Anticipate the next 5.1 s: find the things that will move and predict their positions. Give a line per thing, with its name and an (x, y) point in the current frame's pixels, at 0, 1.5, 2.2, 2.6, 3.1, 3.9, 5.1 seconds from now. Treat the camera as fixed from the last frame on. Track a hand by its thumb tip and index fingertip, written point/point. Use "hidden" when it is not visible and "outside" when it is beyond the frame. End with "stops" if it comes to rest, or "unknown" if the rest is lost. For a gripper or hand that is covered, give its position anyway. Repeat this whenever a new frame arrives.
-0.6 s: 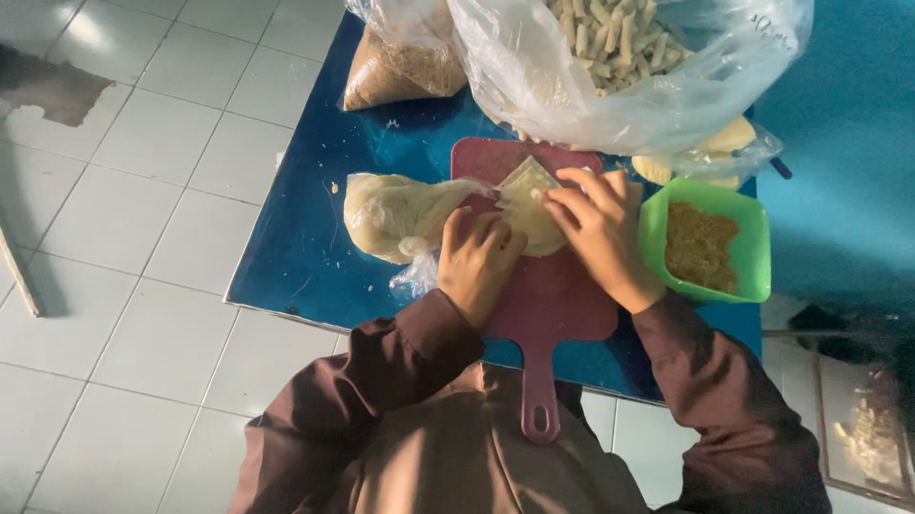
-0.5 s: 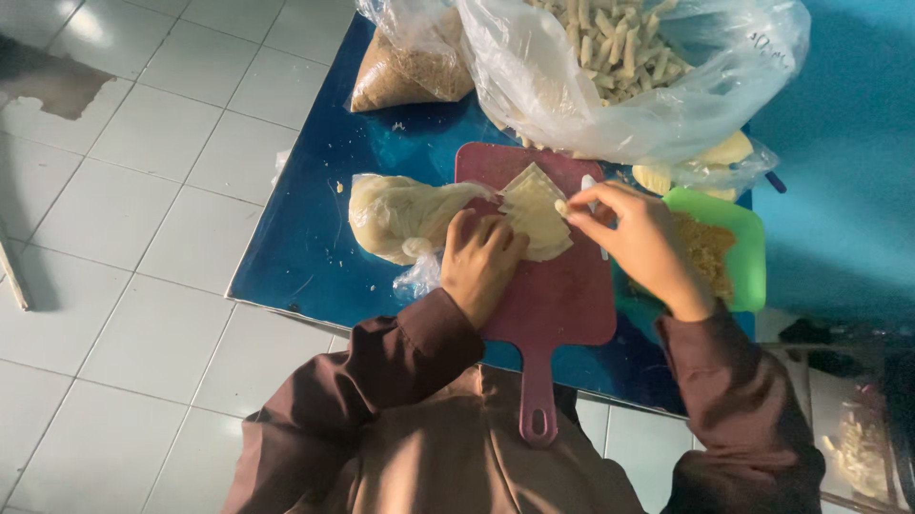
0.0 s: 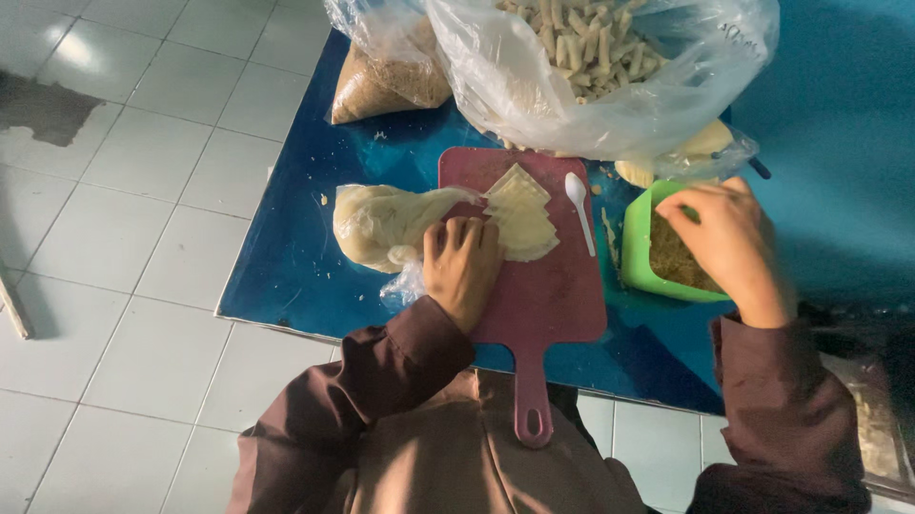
left hand: (499, 245)/(490, 228) (502, 238)/(495, 212) (514, 235)/(505, 202) (517, 234)/(509, 201) (523, 236)/(523, 212) (524, 241)/(522, 207) (524, 229)/(517, 224)
right hand: (663, 212)/(667, 206) (522, 242)/(527, 231) (543, 245)/(526, 230) (545, 242)/(536, 227) (560, 235)/(566, 229) (537, 243)/(537, 228) (536, 237)/(537, 225)

